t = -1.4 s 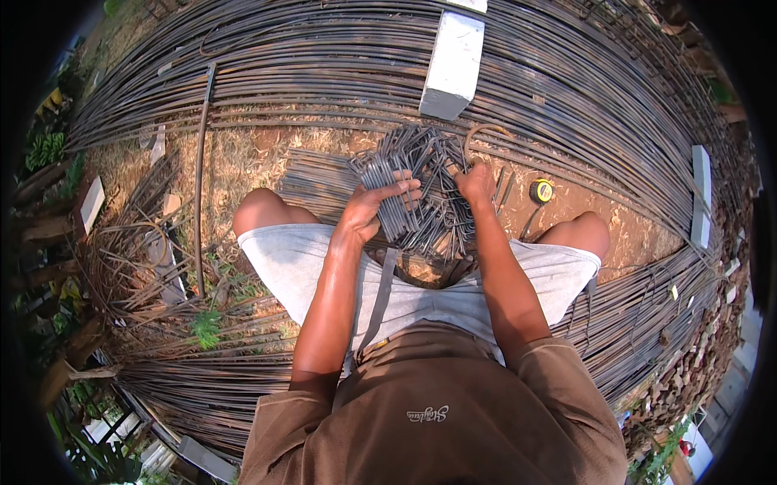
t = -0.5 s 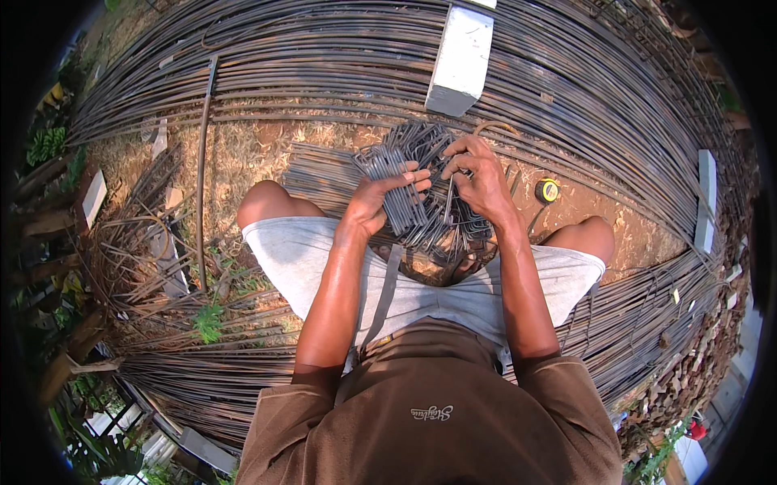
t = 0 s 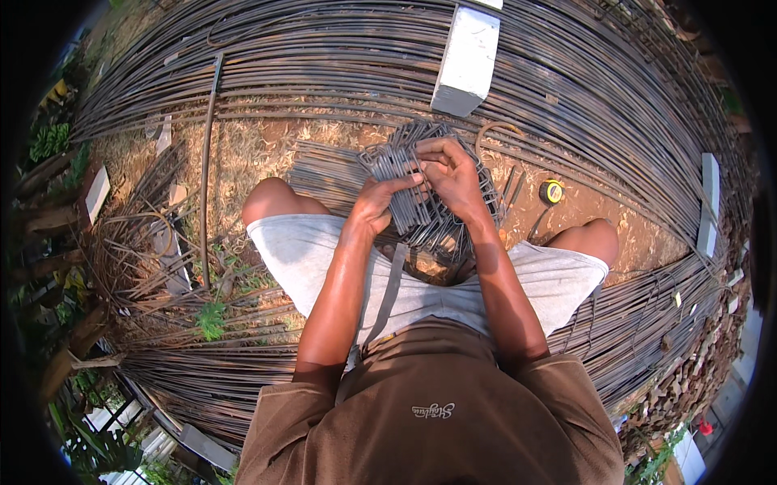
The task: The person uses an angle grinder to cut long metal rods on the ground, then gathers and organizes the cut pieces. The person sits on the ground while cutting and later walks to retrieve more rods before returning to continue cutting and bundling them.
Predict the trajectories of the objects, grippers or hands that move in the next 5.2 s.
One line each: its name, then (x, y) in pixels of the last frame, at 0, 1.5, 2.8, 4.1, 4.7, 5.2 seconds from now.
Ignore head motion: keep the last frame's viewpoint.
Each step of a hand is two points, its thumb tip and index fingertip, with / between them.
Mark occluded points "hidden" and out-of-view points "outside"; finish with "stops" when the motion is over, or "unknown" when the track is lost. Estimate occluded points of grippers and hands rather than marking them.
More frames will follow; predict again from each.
stack of bent steel stirrups: (401, 188) (394, 180) (389, 180) (387, 182) (382, 180) (378, 182)
bent steel stirrup: hidden (471, 156) (465, 172) (419, 190) (404, 169) hidden
left hand: (418, 176)/(419, 167) (406, 166)/(404, 150) (399, 166)/(402, 160) (400, 166)/(402, 159) (394, 162)/(394, 151) (389, 167)/(389, 158)
right hand: (425, 166)/(419, 153) (472, 166)/(463, 161) (469, 162)/(464, 160) (423, 204)/(427, 187) (412, 192)/(416, 188) (428, 150)/(430, 163)

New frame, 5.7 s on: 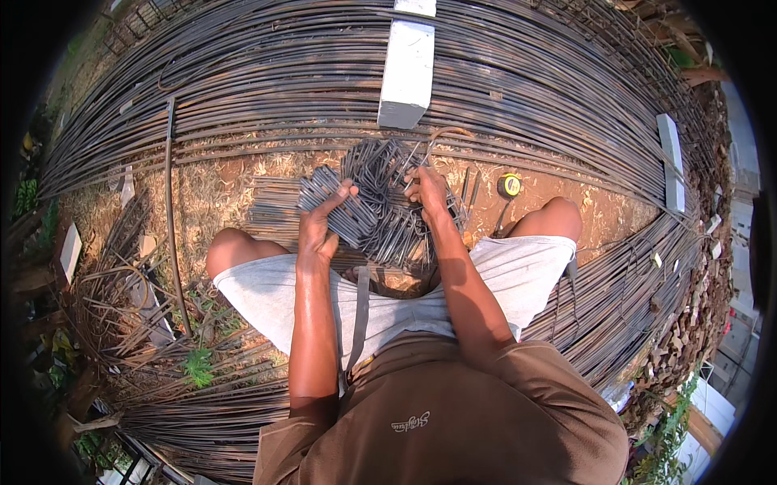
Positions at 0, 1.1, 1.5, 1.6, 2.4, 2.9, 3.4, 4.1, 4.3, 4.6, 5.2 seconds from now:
bent steel stirrup: (416, 162) (368, 204) hidden hidden hidden hidden hidden hidden hidden hidden hidden
bent steel stirrup: hidden hidden hidden (383, 168) (387, 204) hidden hidden hidden hidden hidden hidden
bent steel stirrup: hidden hidden hidden hidden hidden (410, 174) (380, 164) hidden hidden hidden hidden
bent steel stirrup: hidden hidden hidden hidden hidden hidden hidden hidden (394, 150) (404, 182) (434, 163)
left hand: (346, 192)/(344, 182) (354, 192)/(353, 181) (350, 189)/(350, 181) (346, 190)/(347, 181) (367, 199)/(365, 186) (361, 196)/(359, 184) (355, 192)/(355, 178) (351, 193)/(349, 181) (344, 196)/(342, 184) (347, 189)/(345, 178) (355, 193)/(354, 182)
right hand: (419, 167)/(412, 173) (373, 209)/(371, 195) (375, 159)/(387, 169) (377, 157)/(383, 171) (399, 173)/(389, 170) (419, 181)/(428, 176) (386, 178)/(387, 168) (379, 167)/(385, 167) (404, 171)/(404, 172) (408, 194)/(395, 181) (442, 185)/(427, 186)

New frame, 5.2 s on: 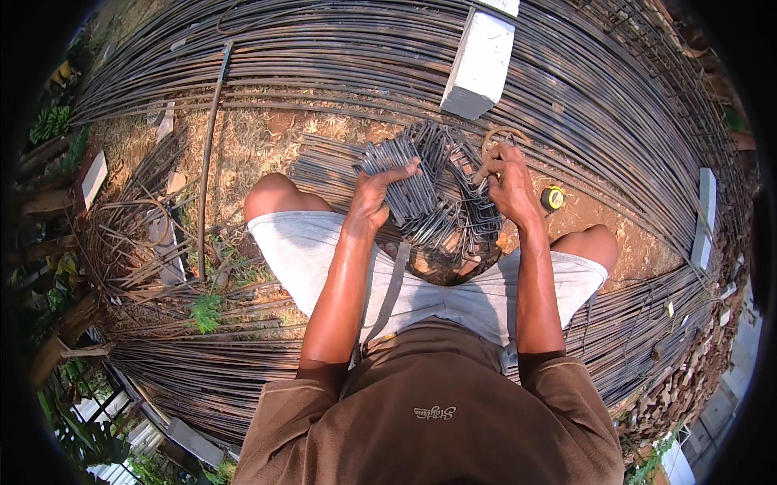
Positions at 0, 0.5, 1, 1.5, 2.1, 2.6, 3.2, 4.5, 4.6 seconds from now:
stack of bent steel stirrups: (399, 179) (396, 181) (397, 179) (395, 176) (395, 181) (370, 184) (371, 182) (388, 179) (387, 181)
bent steel stirrup: (493, 158) (424, 180) (421, 174) hidden hidden hidden hidden hidden hidden
bent steel stirrup: hidden hidden hidden hidden hidden (451, 147) (469, 161) (483, 164) (477, 165)
left hand: (412, 169)/(411, 158) (413, 174)/(411, 163) (414, 170)/(413, 161) (410, 166)/(408, 152) (399, 176)/(412, 146) (370, 161)/(371, 148) (375, 161)/(377, 150) (396, 158)/(404, 152) (398, 162)/(405, 156)
right hand: (497, 181)/(482, 178) (435, 182)/(423, 165) (426, 167)/(426, 156) (415, 189)/(433, 171) (407, 200)/(403, 182) (443, 143)/(446, 146) (469, 165)/(466, 166) (492, 176)/(484, 187) (486, 178)/(479, 186)

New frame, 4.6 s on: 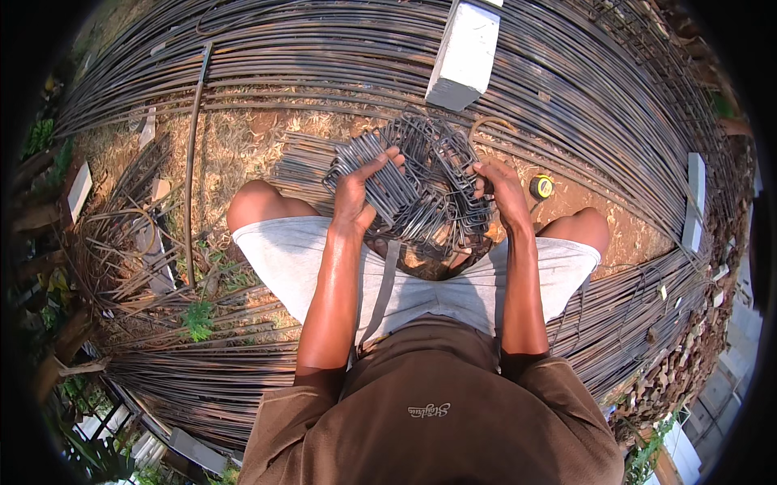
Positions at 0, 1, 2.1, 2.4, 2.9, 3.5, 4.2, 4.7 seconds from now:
stack of bent steel stirrups: (375, 177) (381, 179) (372, 179) (378, 177) (380, 175) (382, 175) (386, 179) (394, 184)
bent steel stirrup: (466, 158) (430, 174) hidden hidden hidden hidden hidden hidden
bent steel stirrup: hidden hidden (479, 157) (454, 165) (443, 154) (426, 154) hidden hidden
bent steel stirrup: hidden hidden hidden hidden hidden hidden (460, 163) (422, 177)
left hand: (385, 157)/(392, 151) (396, 160)/(399, 155) (386, 153)/(386, 151) (396, 157)/(395, 152) (402, 164)/(400, 154) (399, 162)/(399, 152) (404, 166)/(404, 155) (411, 175)/(410, 162)
right hand: (476, 171)/(469, 179) (446, 196)/(440, 175) (467, 179)/(468, 174) (426, 182)/(439, 175) (410, 177)/(425, 177) (427, 172)/(421, 153) (471, 165)/(452, 163) (429, 167)/(419, 156)

